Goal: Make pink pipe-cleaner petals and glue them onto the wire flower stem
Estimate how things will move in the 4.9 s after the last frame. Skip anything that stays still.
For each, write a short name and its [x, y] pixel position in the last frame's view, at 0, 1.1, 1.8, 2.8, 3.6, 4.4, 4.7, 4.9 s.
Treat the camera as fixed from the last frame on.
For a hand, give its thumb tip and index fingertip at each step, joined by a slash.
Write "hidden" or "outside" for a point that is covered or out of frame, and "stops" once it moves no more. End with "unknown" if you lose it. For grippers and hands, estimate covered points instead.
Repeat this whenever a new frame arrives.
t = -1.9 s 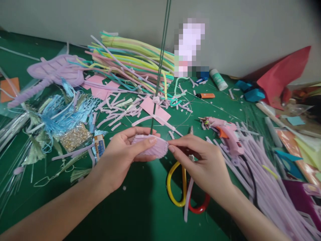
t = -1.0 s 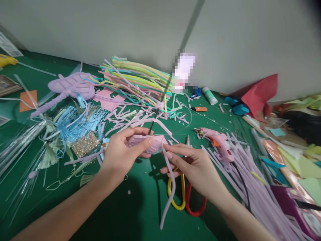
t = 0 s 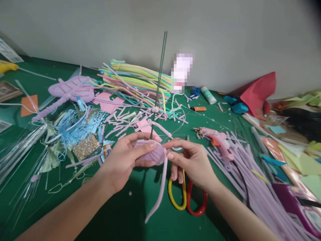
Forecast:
pink pipe-cleaner flower on green wire stem: [150, 151] [157, 153] [156, 144] [157, 147] [158, 154] [158, 163] [159, 166] [160, 167]
scissors with red and yellow handles: [187, 178] [187, 178] [187, 178] hidden [197, 204] [193, 202] [192, 199] [191, 201]
length of pink pipe cleaner: [161, 191] [137, 178] [150, 176] [147, 186] [148, 185] [149, 188] [149, 189] [148, 192]
left hand: [158, 142]/[155, 138] [158, 142]/[161, 140] [151, 136]/[155, 131] [152, 138]/[154, 131] [153, 144]/[158, 138] [162, 151]/[157, 147] [164, 153]/[160, 150] [166, 154]/[161, 151]
right hand: [163, 157]/[161, 149] [170, 148]/[170, 152] [197, 163]/[201, 172] unknown

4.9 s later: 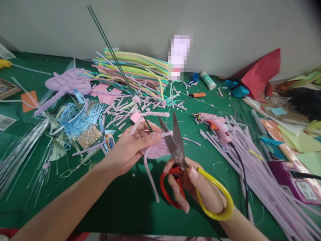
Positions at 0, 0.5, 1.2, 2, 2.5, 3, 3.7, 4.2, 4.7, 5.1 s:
pink pipe-cleaner flower on green wire stem: [156, 146] [157, 148] [160, 149] [164, 148] [161, 153] [161, 153] [159, 156] [160, 152] [165, 148] [165, 147]
scissors with red and yellow handles: [186, 171] [186, 174] [190, 174] [188, 170] [187, 169] [187, 169] [189, 174] [193, 163] [198, 151] [199, 158]
length of pink pipe cleaner: [148, 170] [142, 171] [148, 177] [155, 170] [151, 175] [151, 175] [147, 178] [166, 172] [170, 165] [171, 166]
left hand: [162, 134]/[158, 133] [161, 134]/[159, 132] [148, 127]/[152, 123] [168, 121]/[166, 122] [168, 119]/[167, 120] [169, 121]/[166, 121] [170, 123]/[167, 124] [166, 122]/[164, 123] [167, 115]/[165, 117] [169, 113]/[167, 114]
right hand: [187, 165]/[166, 173] [187, 173]/[166, 175] [193, 164]/[170, 177] unknown

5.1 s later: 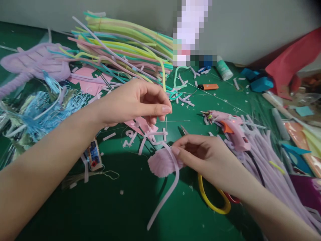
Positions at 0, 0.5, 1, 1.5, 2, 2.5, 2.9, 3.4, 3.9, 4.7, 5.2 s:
pink pipe-cleaner flower on green wire stem: [164, 161] [160, 163] [165, 163] [174, 134] [174, 120] [146, 118] [154, 122] [156, 126] [149, 118] [159, 128] [160, 125]
length of pink pipe cleaner: [171, 189] [170, 190] [174, 189] [183, 154] [210, 132] [176, 179] stops
left hand: [173, 113]/[168, 114] [173, 111]/[169, 112] [173, 110]/[170, 111] [159, 83]/[155, 85] [144, 120]/[150, 120] [135, 120]/[129, 132] [140, 124]/[135, 138] [146, 132]/[144, 141] [148, 121]/[146, 144] [147, 115]/[140, 133] [149, 115]/[141, 133]
right hand: [170, 151]/[170, 157] [170, 150]/[170, 156] [172, 148]/[171, 152] [186, 135]/[179, 133] [189, 116]/[182, 115] [185, 134]/[184, 129] [167, 135]/[164, 144] [166, 135]/[164, 145] [163, 126]/[153, 115] [156, 146]/[158, 144] [153, 145]/[149, 140]

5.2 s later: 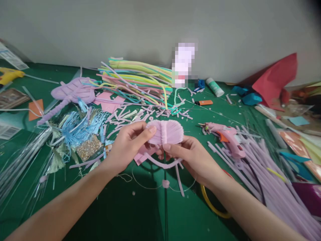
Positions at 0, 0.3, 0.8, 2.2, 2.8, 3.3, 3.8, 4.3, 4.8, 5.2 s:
pink pipe-cleaner flower on green wire stem: [165, 135] [167, 132] [167, 133] [163, 143] [162, 140] [160, 139] [159, 137] [159, 139] stops
left hand: [157, 128]/[151, 140] [159, 133]/[158, 142] [162, 138]/[161, 142] [161, 134]/[154, 144] [156, 129]/[152, 137] [155, 128]/[151, 135] [153, 126]/[150, 134] [166, 144]/[159, 138] [169, 145]/[161, 140] [171, 147]/[161, 143]
right hand: [161, 148]/[157, 145] [165, 143]/[159, 144] [165, 145]/[162, 150] [170, 128]/[169, 146] [173, 131]/[165, 143] [171, 130]/[165, 146] [169, 148]/[165, 134] [172, 148]/[167, 138] [171, 150]/[165, 139] [170, 149]/[166, 141]

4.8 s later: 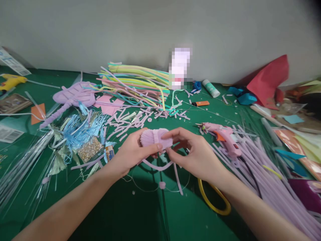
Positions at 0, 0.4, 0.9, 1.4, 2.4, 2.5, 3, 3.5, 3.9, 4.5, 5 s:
pink pipe-cleaner flower on green wire stem: [156, 140] [156, 140] [156, 143] [154, 140] [154, 138] [149, 136] [156, 131] [156, 132] [157, 133] [156, 133] [153, 134]
scissors with red and yellow handles: [205, 178] [205, 178] [205, 178] [205, 178] [205, 178] [205, 178] [205, 178] [205, 178] [205, 178] [205, 178] [206, 172]
left hand: [166, 144]/[159, 140] [168, 146]/[159, 142] [166, 144]/[156, 145] [162, 142]/[155, 138] [161, 136]/[157, 129] [158, 130]/[151, 127] [159, 123]/[157, 123] unknown
right hand: [168, 149]/[162, 139] [168, 148]/[164, 140] [165, 150]/[164, 144] [164, 151]/[165, 131] [167, 134]/[157, 138] [169, 130]/[160, 135] [167, 135]/[170, 134] [167, 137]/[170, 136] [170, 137]/[171, 142] [171, 134]/[169, 137] [216, 190]/[209, 164]

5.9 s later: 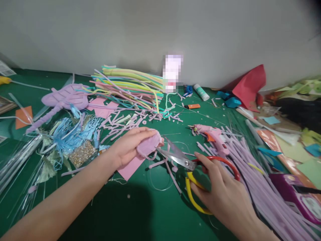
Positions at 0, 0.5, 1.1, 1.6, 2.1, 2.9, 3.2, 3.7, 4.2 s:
pink pipe-cleaner flower on green wire stem: [149, 145] [151, 145] [153, 148] [152, 149] [153, 151] [151, 148] [152, 149] [155, 150] [157, 150]
scissors with red and yellow handles: [196, 167] [195, 162] [205, 168] [205, 169] [203, 164] [214, 172] [203, 173] [205, 176] [205, 176]
left hand: [158, 132]/[158, 134] [161, 131]/[162, 134] [161, 129]/[164, 134] [160, 130]/[164, 136] [161, 132]/[165, 139] [169, 147]/[163, 141] [170, 146]/[165, 139] [166, 148]/[167, 134] [170, 149]/[168, 138]
right hand: [196, 173]/[196, 156] [193, 167]/[194, 151] [208, 173]/[208, 161] [208, 172]/[204, 157] [218, 168]/[200, 156] [209, 180]/[212, 168] [205, 177]/[204, 168] [168, 149]/[167, 152] [170, 154]/[170, 153]

